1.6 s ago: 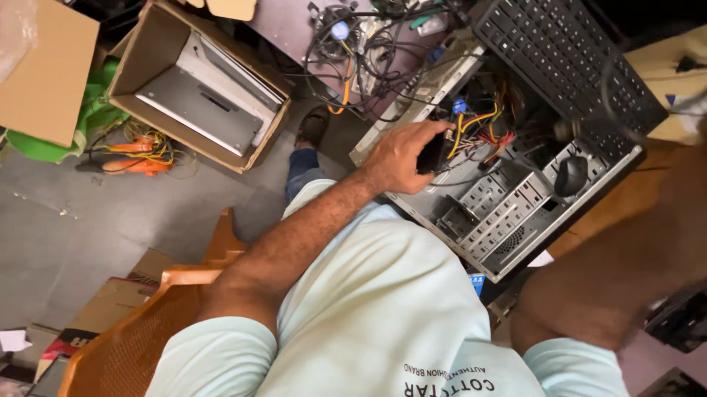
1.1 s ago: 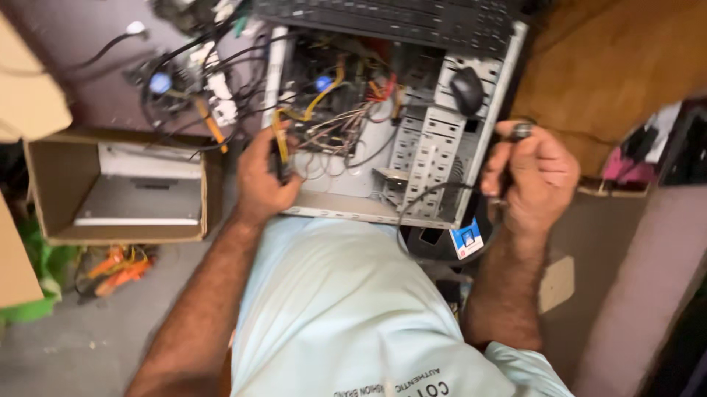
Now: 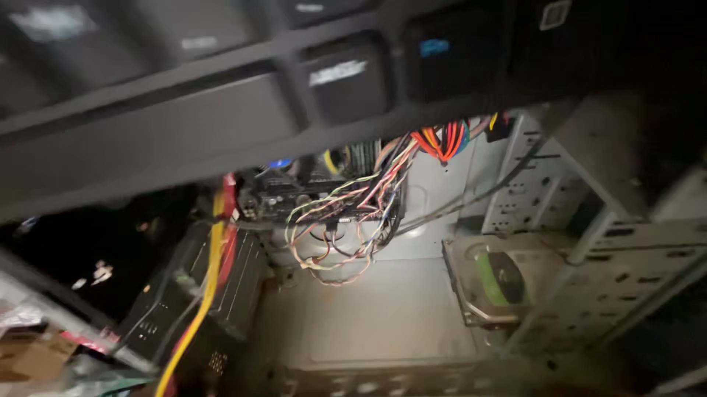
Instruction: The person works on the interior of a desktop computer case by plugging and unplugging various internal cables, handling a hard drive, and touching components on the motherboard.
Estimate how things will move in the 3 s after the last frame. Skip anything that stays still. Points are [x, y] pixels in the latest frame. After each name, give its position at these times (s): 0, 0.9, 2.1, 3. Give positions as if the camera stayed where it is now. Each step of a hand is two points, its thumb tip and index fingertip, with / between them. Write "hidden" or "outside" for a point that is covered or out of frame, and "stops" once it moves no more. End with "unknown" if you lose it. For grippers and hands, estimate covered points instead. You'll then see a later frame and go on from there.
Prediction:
black SSD with white label: hidden outside [187, 385] [196, 381]
left hand: [209, 365]/[146, 331] [226, 379]/[156, 365] [231, 357]/[172, 338] [236, 350]/[177, 334]
right hand: [488, 355]/[481, 348] [303, 276]/[319, 269] [327, 263]/[333, 248] [348, 259]/[347, 242]

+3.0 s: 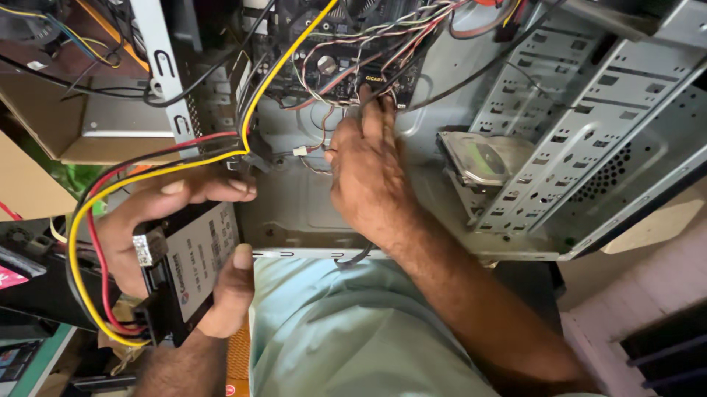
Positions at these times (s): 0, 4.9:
black SSD with white label: [193, 265] [121, 268]
black SATA data cable: [356, 258] [391, 113]
left hand: [239, 231]/[166, 194] [166, 270]/[76, 227]
right hand: [335, 153]/[338, 133] [423, 46]/[422, 29]

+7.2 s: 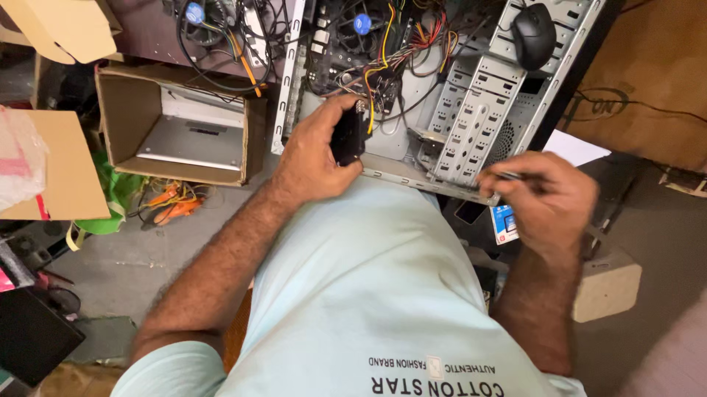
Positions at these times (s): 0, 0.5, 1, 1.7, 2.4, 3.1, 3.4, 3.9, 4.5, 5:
black SSD with white label: [349, 135] [362, 138] [343, 161] [347, 174] [348, 176] [352, 175] [351, 177] [351, 176] [343, 182] [247, 171]
black SATA data cable: [425, 149] [419, 148] [428, 144] [424, 135] [431, 134] [432, 137] [427, 137] [423, 140] [421, 159] [371, 146]
left hand: [355, 156]/[354, 95] [363, 163]/[360, 98] [352, 166]/[382, 147] [350, 176]/[387, 179] [354, 179]/[388, 182] [358, 178]/[389, 184] [358, 181]/[389, 189] [357, 180]/[388, 185] [338, 195]/[361, 185] [252, 179]/[262, 164]
right hand: [505, 176]/[509, 169] [436, 138]/[433, 124] [423, 118]/[418, 105] [398, 150]/[410, 131] [395, 141]/[424, 126] [403, 143]/[427, 117] [404, 151]/[417, 114] [399, 154]/[415, 119] [391, 168]/[392, 126] [483, 88]/[488, 65]

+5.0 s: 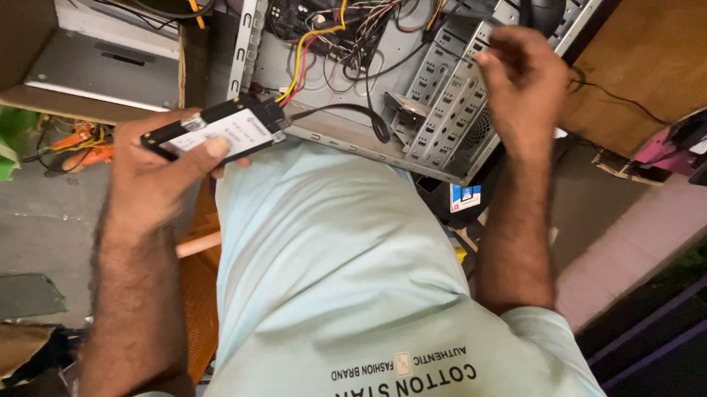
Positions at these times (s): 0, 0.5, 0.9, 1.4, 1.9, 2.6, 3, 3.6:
black SSD with white label: [215, 135] [161, 138] [168, 124] [178, 111] [194, 102] [159, 96] [183, 100] [298, 100]
black SATA data cable: [370, 115] [321, 91] [306, 71] [316, 69] [333, 68] [324, 59] [337, 76] [367, 130]
yellow, red and black power cable: [436, 17] outside outside outside [418, 42] [440, 43] [434, 49] [371, 38]
left hand: [224, 146]/[234, 127] [163, 148]/[181, 134] [171, 132]/[190, 119] [177, 116]/[199, 100] [194, 108]/[212, 97] [155, 96]/[177, 81] [183, 105]/[201, 90] [302, 105]/[305, 100]
right hand: [483, 60]/[492, 35] outside outside outside [412, 61]/[409, 53] [426, 79]/[442, 30] [435, 84]/[442, 45] [352, 98]/[350, 79]

